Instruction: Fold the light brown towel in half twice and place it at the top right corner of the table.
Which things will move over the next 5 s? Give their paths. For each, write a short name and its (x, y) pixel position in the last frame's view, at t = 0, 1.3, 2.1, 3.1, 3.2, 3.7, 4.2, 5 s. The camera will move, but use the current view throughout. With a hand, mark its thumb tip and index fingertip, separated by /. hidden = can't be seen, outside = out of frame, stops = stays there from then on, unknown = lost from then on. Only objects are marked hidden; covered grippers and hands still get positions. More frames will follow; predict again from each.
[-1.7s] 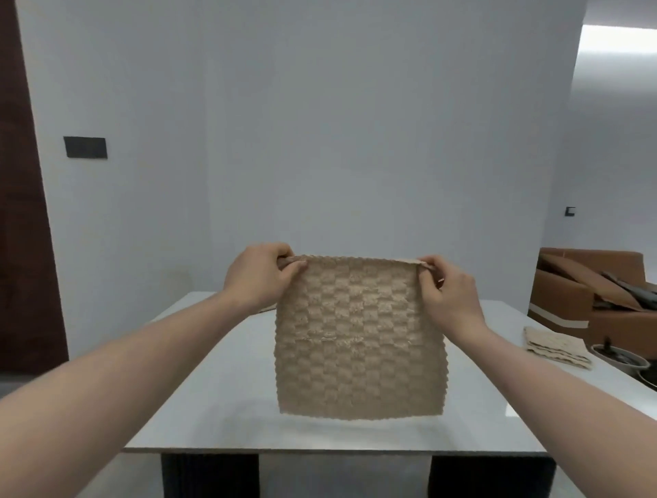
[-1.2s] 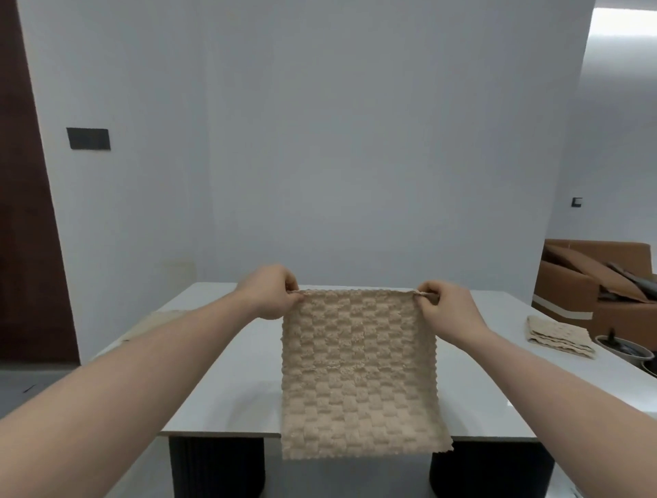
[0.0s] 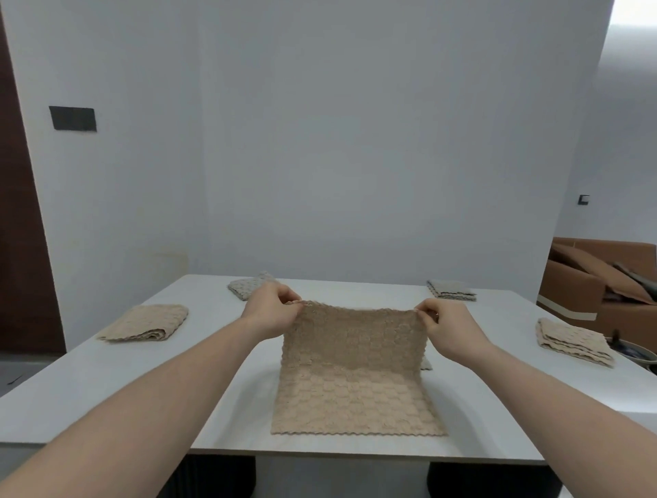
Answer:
light brown textured towel: (355, 372) (356, 402) (360, 391) (359, 385) (356, 386) (360, 387) (361, 388) (345, 378)
left hand: (297, 303)/(301, 307) (294, 413)/(289, 420) (360, 392)/(349, 360) (340, 380)/(329, 352) (325, 379)/(314, 353) (308, 379)/(297, 354) (306, 379)/(298, 353) (298, 381)/(298, 354)
right hand: (421, 310)/(415, 319) (429, 428)/(424, 431) (378, 385)/(390, 360) (378, 376)/(392, 352) (383, 379)/(398, 354) (411, 368)/(412, 370) (413, 378)/(416, 389) (371, 334)/(377, 332)

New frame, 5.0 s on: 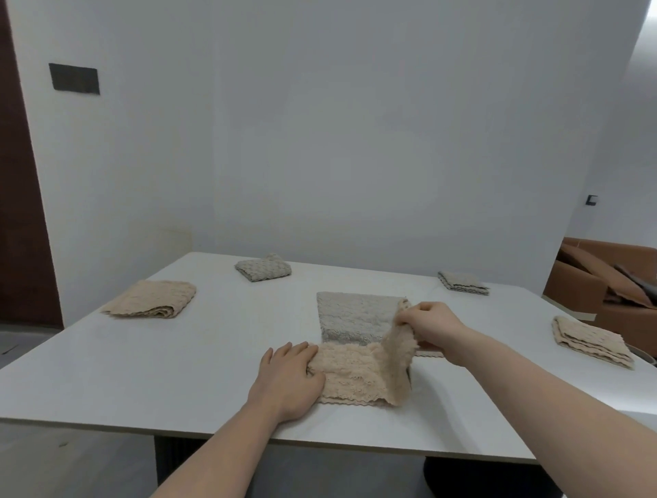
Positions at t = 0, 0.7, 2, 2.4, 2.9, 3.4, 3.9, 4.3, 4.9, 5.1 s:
light brown textured towel: (368, 368) (344, 376) (340, 372) (343, 373) (346, 373) (347, 373) (349, 370) (351, 364) (434, 325) (427, 319)
left hand: (318, 368)/(316, 340) (316, 347)/(317, 363) (330, 365)/(320, 341) (329, 366)/(321, 341) (324, 369)/(316, 342) (325, 369)/(305, 350) (330, 368)/(311, 352) (329, 375)/(319, 375) (394, 333)/(386, 324) (388, 325)/(380, 317)
right hand: (396, 323)/(404, 322) (340, 351)/(335, 343) (351, 369)/(361, 343) (356, 374)/(367, 350) (363, 383)/(374, 357) (368, 383)/(382, 364) (369, 386)/(380, 349) (367, 391)/(383, 354) (465, 345)/(461, 342) (457, 331)/(453, 335)

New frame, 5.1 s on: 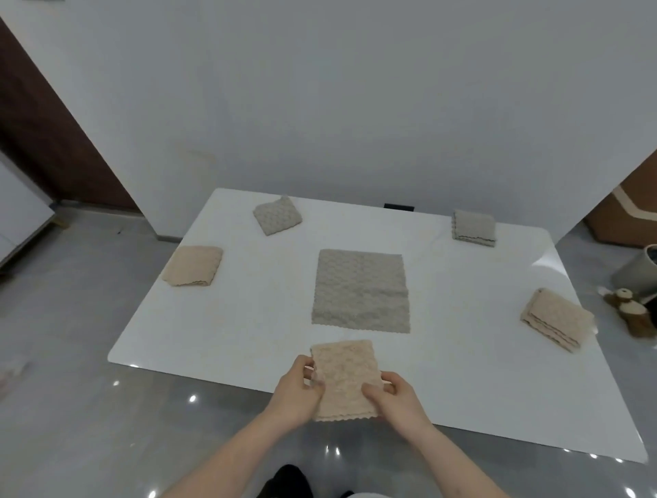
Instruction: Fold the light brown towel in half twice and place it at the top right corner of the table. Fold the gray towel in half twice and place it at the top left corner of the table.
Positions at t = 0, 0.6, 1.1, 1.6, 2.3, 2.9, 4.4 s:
light brown textured towel: (346, 380) (285, 346) (260, 344) (258, 348) (245, 345) (231, 341) (231, 341)
left hand: (319, 381)/(319, 369) (260, 349)/(252, 348) (229, 329)/(224, 335) (228, 330)/(234, 327) (212, 331)/(227, 316) (191, 287)/(204, 261) (272, 235)/(275, 219)
right hand: (363, 391)/(369, 381) (302, 345)/(306, 340) (266, 350)/(272, 354) (255, 358)/(267, 359) (235, 357)/(248, 359) (218, 341)/(245, 312) (316, 277)/(334, 263)

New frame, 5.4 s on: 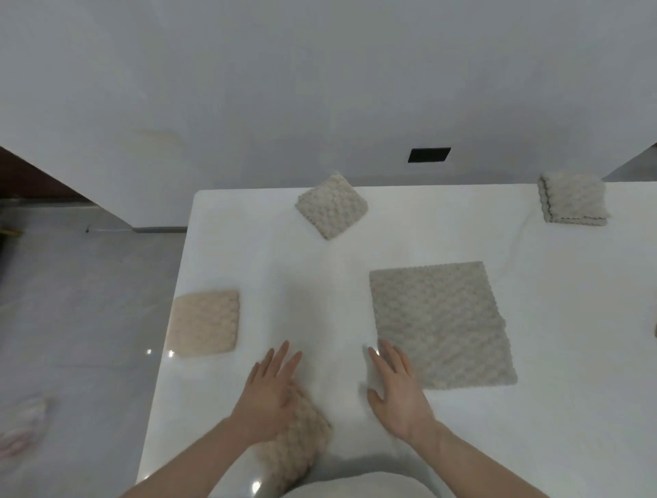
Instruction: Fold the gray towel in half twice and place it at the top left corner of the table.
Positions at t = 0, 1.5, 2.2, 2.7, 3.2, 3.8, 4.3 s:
left hand: (291, 393)/(297, 351) (238, 488)/(263, 441) outside/(280, 470) outside/(387, 464) outside/(436, 475) (427, 454)/(428, 407) (434, 394)/(426, 358)
right hand: (370, 385)/(372, 343) outside/(287, 478) outside/(349, 460) outside/(484, 459) outside/(535, 452) (538, 463)/(537, 407) (493, 389)/(492, 355)

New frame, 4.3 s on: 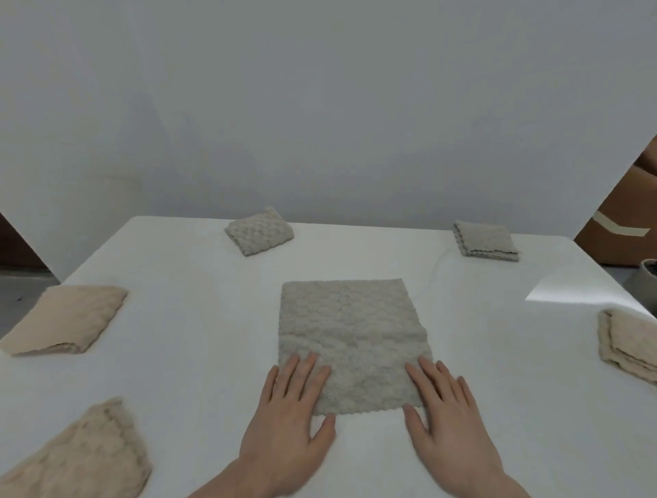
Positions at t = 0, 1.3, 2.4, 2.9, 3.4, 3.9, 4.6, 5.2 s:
gray textured towel: (353, 344) (356, 408) outside (366, 474) (364, 414) (364, 453) (365, 459) (366, 464)
left hand: (333, 414)/(327, 366) outside/(321, 445) outside (277, 405)/(248, 431) (294, 353)/(288, 367) (270, 452)/(285, 447) outside outside
right hand: (409, 406)/(408, 365) outside/(427, 491) outside (501, 427)/(528, 483) (477, 373)/(453, 370) (494, 483)/(468, 488) outside outside

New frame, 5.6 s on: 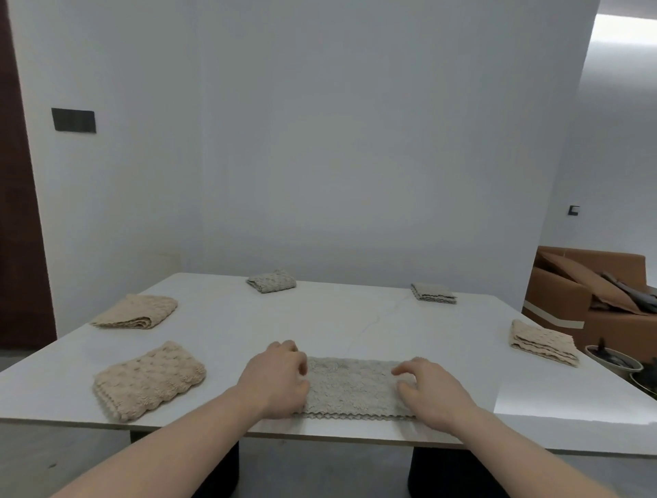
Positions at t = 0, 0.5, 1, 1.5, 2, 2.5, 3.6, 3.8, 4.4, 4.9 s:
gray textured towel: (352, 387) (350, 381) (347, 373) (341, 373) (343, 372) (324, 366) (299, 366) (303, 367) (307, 370) (314, 369)
left hand: (306, 375)/(307, 370) (347, 381)/(339, 355) (344, 371)/(326, 342) (294, 364)/(282, 344) (289, 365)/(281, 342) (287, 359)/(282, 336) (285, 356)/(287, 347) (294, 358)/(294, 335) (295, 362)/(287, 343) (297, 361)/(286, 343)
right hand: (401, 379)/(392, 370) (363, 376)/(372, 354) (362, 367)/(373, 346) (384, 362)/(401, 357) (391, 358)/(395, 353) (342, 318)/(346, 312) (313, 361)/(320, 342) (312, 362)/(322, 342) (314, 366)/(331, 344) (323, 380)/(335, 357)

